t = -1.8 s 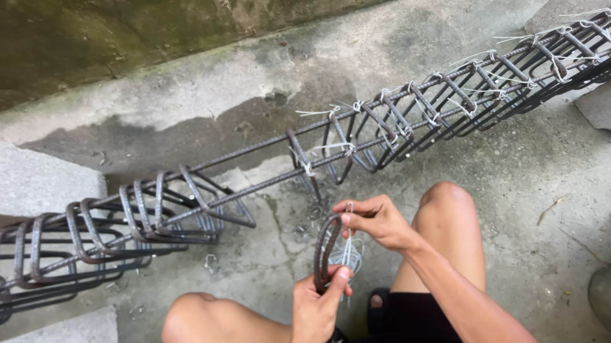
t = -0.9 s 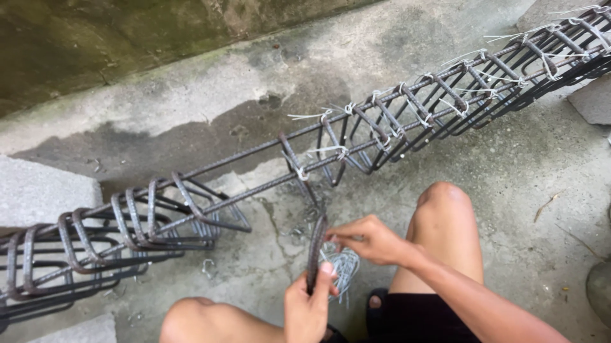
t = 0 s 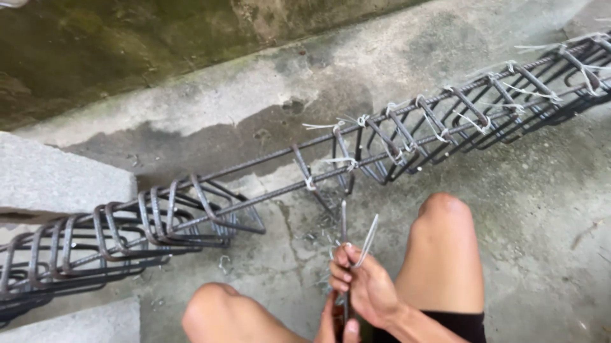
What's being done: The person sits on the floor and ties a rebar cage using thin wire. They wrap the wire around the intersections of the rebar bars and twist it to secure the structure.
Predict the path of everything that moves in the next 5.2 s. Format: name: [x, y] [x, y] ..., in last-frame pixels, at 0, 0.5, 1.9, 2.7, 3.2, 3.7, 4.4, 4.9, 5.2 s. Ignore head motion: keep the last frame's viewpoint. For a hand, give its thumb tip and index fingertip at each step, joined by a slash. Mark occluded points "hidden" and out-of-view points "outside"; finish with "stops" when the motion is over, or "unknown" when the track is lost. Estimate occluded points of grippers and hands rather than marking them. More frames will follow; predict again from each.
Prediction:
rebar tying hook with looped handle: [346, 291] [240, 177] [168, 160] [202, 156] [217, 153] [221, 159] [249, 165] [246, 182] [211, 165]
short folded tie wire: [368, 241] [362, 216] [278, 89] [301, 133] [305, 125] [306, 127] [305, 144] [299, 128] [299, 125]
left hand: [353, 324]/[332, 292] [246, 195]/[230, 183] [168, 174]/[174, 164] [196, 172]/[196, 171] [214, 168]/[217, 176] [224, 171]/[217, 163] [244, 184]/[230, 161] [251, 191]/[240, 185] [207, 184]/[197, 173]
right hand: [351, 250]/[346, 260] [351, 208]/[341, 202] [285, 89]/[286, 108] [296, 133]/[307, 139] [301, 130]/[312, 132] [304, 133]/[309, 135] [314, 142]/[317, 144] [304, 128]/[310, 134] [304, 121]/[313, 131]

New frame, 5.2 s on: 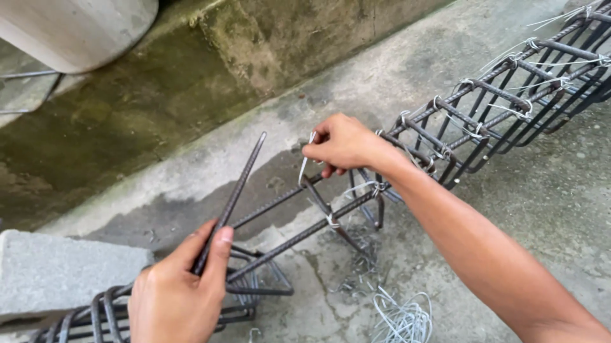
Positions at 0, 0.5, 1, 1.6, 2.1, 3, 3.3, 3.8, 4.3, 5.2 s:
rebar tying hook with looped handle: [223, 219] [232, 217] [225, 224] [229, 227] [227, 231] [243, 243] [259, 247] [269, 252] [255, 252] [247, 263]
short folded tie wire: [305, 159] [308, 169] [314, 163] [313, 162] [314, 187] hidden hidden hidden [322, 175] [324, 169]
left hand: [222, 240]/[209, 232] [230, 241]/[219, 229] [223, 243]/[215, 235] [223, 246]/[217, 242] [222, 251]/[219, 245] [226, 264]/[233, 250] [250, 271]/[251, 249] [264, 280]/[261, 253] [247, 277]/[249, 251] [241, 289]/[236, 266]
right hand: [310, 154]/[321, 162] [305, 161]/[309, 173] [311, 163]/[316, 163] [310, 162]/[316, 159] [313, 204]/[317, 201] [315, 212]/[321, 216] [316, 209]/[320, 208] [319, 200]/[317, 196] [325, 187]/[328, 184] [325, 169]/[325, 168]

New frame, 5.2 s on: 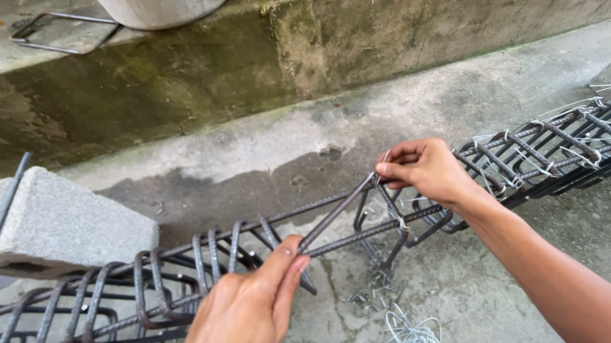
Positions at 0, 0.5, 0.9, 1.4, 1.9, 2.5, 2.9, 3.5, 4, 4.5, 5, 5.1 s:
rebar tying hook with looped handle: [305, 243] [295, 236] [299, 217] [286, 192] [264, 161] [250, 171] [295, 182] [272, 162] [260, 172] [304, 190] [293, 196] [297, 206]
short folded tie wire: [379, 169] [370, 170] [368, 176] [368, 177] [368, 181] [362, 181] [362, 179] [362, 180] [366, 181] [357, 176] [353, 167] [350, 163]
left hand: [298, 267]/[291, 244] [287, 265]/[288, 245] [242, 253]/[283, 223] [237, 227]/[251, 203] [174, 161]/[178, 152] [168, 166]/[176, 160] [264, 263]/[207, 190] [196, 173]/[191, 156] [192, 120]/[194, 162] [279, 184]/[236, 140] [264, 130]/[252, 151] [258, 141]/[253, 179]
right hand: [381, 169]/[379, 169] [372, 168]/[363, 171] [374, 171]/[363, 170] [367, 169]/[360, 172] [368, 170]/[359, 172] [364, 170]/[352, 172] [360, 169]/[351, 174] [362, 171]/[353, 174] [364, 171]/[354, 176] [359, 165]/[346, 168] [359, 171]/[345, 167] [358, 171]/[343, 165]

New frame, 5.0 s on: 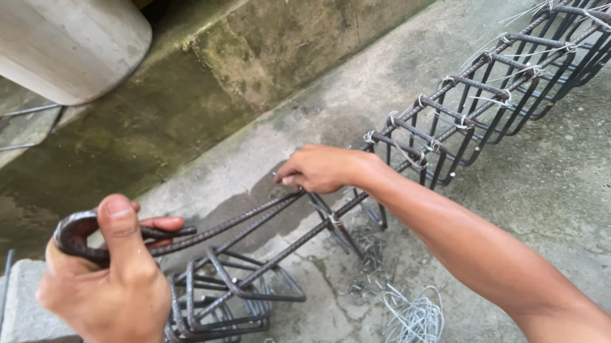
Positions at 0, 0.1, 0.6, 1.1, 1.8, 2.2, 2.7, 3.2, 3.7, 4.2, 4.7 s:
rebar tying hook with looped handle: [181, 245] [185, 253] [190, 264] [189, 267] [185, 270] [190, 268] [192, 268] [189, 266] [188, 271] [243, 255] [263, 267]
short folded tie wire: [284, 179] [278, 177] [285, 181] [288, 183] [282, 182] [284, 182] [291, 187] [289, 185] [297, 186] [298, 188] [295, 182]
left hand: [120, 202]/[125, 220] [114, 215]/[131, 245] [124, 238]/[128, 257] [118, 242]/[126, 263] [98, 253]/[120, 271] [120, 249]/[121, 262] [120, 245]/[122, 260] [123, 240]/[125, 263] [131, 240]/[134, 260] [235, 214]/[226, 231] [333, 294]/[308, 267]
right hand: [288, 182]/[278, 180] [286, 183]/[274, 180] [288, 181]/[300, 181] [290, 187]/[301, 182] [287, 185]/[308, 192] [286, 181]/[305, 187] [288, 183]/[301, 186] [287, 180]/[299, 187] [295, 182]/[303, 186] [292, 182]/[301, 186] [289, 175]/[305, 181]

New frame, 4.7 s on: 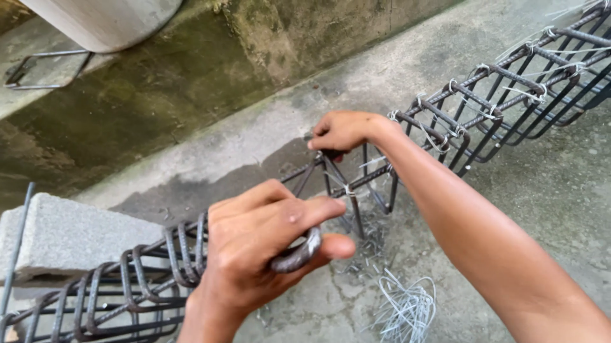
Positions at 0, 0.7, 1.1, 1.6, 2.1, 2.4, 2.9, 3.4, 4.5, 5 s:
rebar tying hook with looped handle: [296, 205] [184, 226] [257, 136] [206, 260] [240, 293] [228, 296] [242, 294] [274, 308] outside [286, 329]
short folded tie wire: [318, 154] [326, 157] [331, 159] stops
rectangular rebar stirrup: [266, 238] [266, 238] [266, 238] [266, 238] [266, 237] [268, 236] [272, 237] [282, 241] [273, 225] [273, 225]
left hand: [358, 240]/[339, 210] [37, 209]/[180, 162] [266, 185]/[273, 165] [218, 293]/[213, 259] [245, 313]/[248, 287] [234, 316]/[237, 291] [247, 315]/[257, 295] [288, 324]/[298, 318] outside outside
right hand: [313, 147]/[328, 156] [231, 231]/[227, 222] [254, 122]/[245, 117] [354, 145]/[350, 137] [358, 148]/[365, 142] [359, 149]/[366, 144] [356, 150]/[365, 146] [352, 151]/[364, 150] [352, 156]/[360, 150] [359, 147]/[354, 149]

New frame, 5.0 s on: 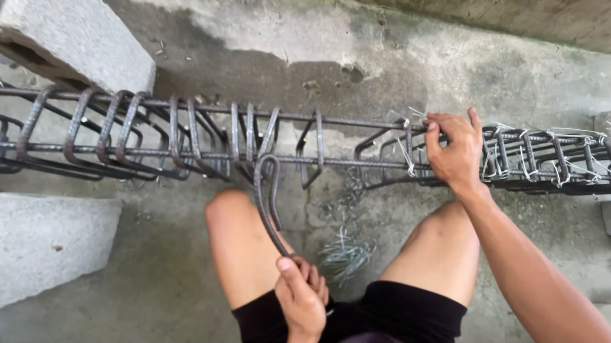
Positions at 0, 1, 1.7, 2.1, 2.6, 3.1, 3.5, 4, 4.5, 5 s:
rebar tying hook with looped handle: [281, 248] [270, 193] [286, 179] [285, 176] [291, 249] [288, 248] [256, 247] [265, 185] [296, 191] [284, 251]
rectangular rebar stirrup: [311, 149] [311, 149] [321, 162] stops
left hand: [280, 264]/[307, 279] [263, 193]/[286, 194] [280, 186]/[293, 201] [280, 177]/[295, 194] [289, 266]/[306, 272] [286, 265]/[304, 270] [262, 269]/[277, 272] [265, 199]/[281, 206] [291, 199]/[306, 204] [274, 269]/[303, 276]
right hand: [433, 127]/[426, 125] [421, 128]/[420, 130] [427, 133]/[425, 134] [427, 134]/[425, 135] [432, 134]/[429, 129] stops

